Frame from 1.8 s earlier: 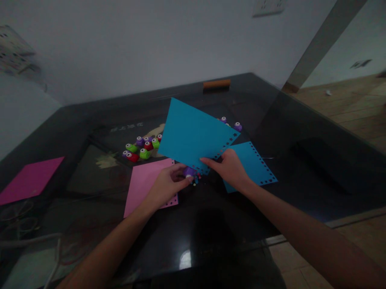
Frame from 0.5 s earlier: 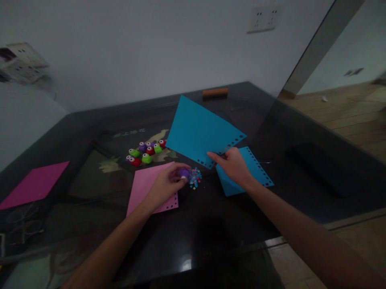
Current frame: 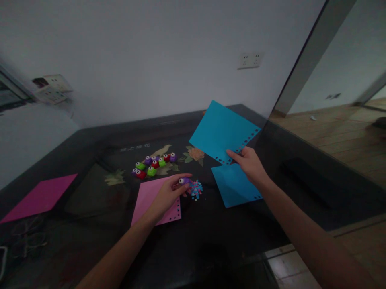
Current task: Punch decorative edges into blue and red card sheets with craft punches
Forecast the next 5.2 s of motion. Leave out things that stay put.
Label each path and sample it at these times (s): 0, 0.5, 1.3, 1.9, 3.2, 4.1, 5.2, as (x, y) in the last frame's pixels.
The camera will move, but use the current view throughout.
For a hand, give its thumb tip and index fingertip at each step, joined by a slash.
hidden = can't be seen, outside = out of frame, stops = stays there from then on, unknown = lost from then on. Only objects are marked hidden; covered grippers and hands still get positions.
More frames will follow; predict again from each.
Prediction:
blue card sheet with punched edges: (223, 132) (257, 131) (262, 130) (258, 131) (231, 162) (240, 171) (239, 180)
purple craft punch: (185, 183) (196, 173) (214, 149) (219, 148) hidden (218, 151) (218, 151)
left hand: (190, 184)/(191, 176) (199, 177)/(200, 169) (216, 152)/(215, 150) (223, 150)/(220, 148) (215, 169)/(211, 172) (211, 173)/(213, 164) (223, 198)/(228, 185)
right hand: (226, 151)/(230, 156) (256, 148)/(256, 149) (261, 146)/(258, 148) (260, 147)/(257, 150) (244, 160)/(240, 160) (252, 161)/(252, 159) (246, 168)/(245, 164)

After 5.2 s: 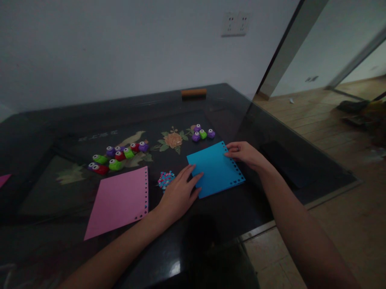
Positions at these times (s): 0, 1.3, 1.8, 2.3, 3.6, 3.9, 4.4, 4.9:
left hand: (198, 188)/(203, 175) (202, 197)/(213, 188) (202, 196)/(212, 188) (193, 177)/(190, 161) (102, 181)/(112, 175) (112, 188)/(116, 177) (118, 193)/(118, 175) (117, 193)/(118, 176)
right hand: (224, 155)/(223, 150) (199, 150)/(198, 150) (197, 153)/(197, 153) (233, 147)/(231, 144) (174, 163)/(168, 159) (142, 178)/(144, 165) (143, 183)/(143, 168) (144, 183)/(145, 173)

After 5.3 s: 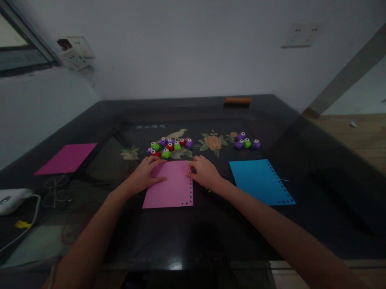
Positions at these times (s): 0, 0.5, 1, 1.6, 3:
light pink card sheet with punched edges: (170, 183) (170, 183) (168, 180) (176, 168) (197, 195)
left hand: (167, 177)/(167, 162) (166, 177)/(164, 163) (157, 161)/(153, 150) (169, 177)/(171, 170) (190, 210)/(186, 213)
right hand: (188, 175)/(191, 173) (188, 174)/(191, 173) (185, 169)/(186, 171) (194, 151)/(198, 156) (184, 139)/(182, 138)

